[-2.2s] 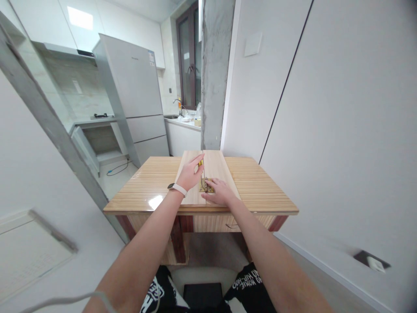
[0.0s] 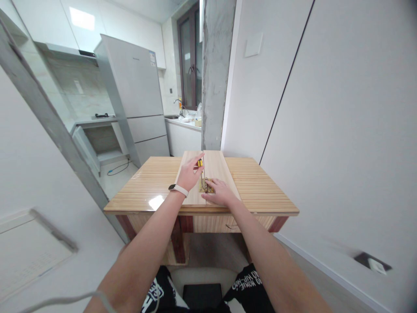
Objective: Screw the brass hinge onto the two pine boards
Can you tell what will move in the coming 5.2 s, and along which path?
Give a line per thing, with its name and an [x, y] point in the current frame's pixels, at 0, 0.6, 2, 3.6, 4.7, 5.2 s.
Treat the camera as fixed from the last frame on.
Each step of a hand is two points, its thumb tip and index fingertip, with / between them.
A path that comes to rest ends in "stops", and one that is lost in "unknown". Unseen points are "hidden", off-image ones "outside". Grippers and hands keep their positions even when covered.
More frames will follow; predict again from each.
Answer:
yellow and black screwdriver: [201, 165] [199, 167] [199, 166] [188, 171] [212, 166] [217, 169]
left hand: [203, 167]/[205, 156] [205, 168]/[207, 158] [205, 169]/[206, 159] [191, 175]/[191, 175] [209, 156]/[212, 154] [204, 190]/[200, 181]
right hand: [203, 196]/[206, 181] [202, 196]/[206, 181] [202, 196]/[206, 181] [204, 195]/[207, 181] [206, 163]/[208, 170] [216, 159]/[219, 162]

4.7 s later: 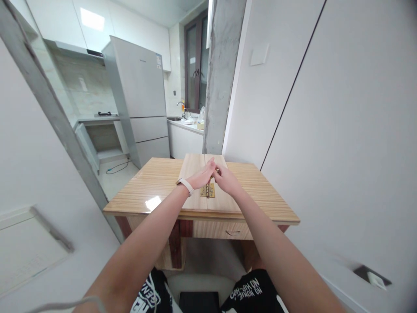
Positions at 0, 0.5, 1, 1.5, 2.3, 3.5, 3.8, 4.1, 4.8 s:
yellow and black screwdriver: [217, 171] [221, 174] [219, 178] [213, 178] stops
left hand: [215, 162]/[217, 159] [207, 195]/[202, 185] [209, 202]/[203, 190] stops
right hand: [211, 168]/[212, 175] [221, 164]/[223, 168] [217, 169]/[221, 172] [206, 170]/[215, 170] [208, 172]/[216, 170] unknown

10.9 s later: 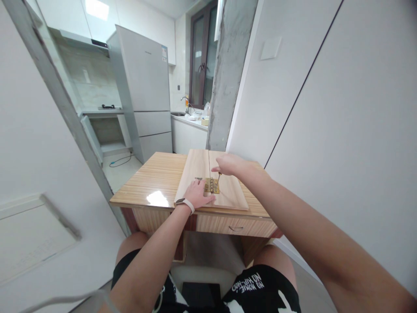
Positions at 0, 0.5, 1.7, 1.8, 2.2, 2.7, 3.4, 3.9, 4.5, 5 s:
right hand: [213, 171]/[219, 167] [215, 173]/[218, 167] [213, 170]/[219, 167] [215, 169]/[220, 167] [214, 171]/[217, 165] [217, 171]/[218, 166] [213, 166]/[219, 165] [212, 167]/[220, 165] [217, 169]/[221, 167] [222, 173]/[223, 170]

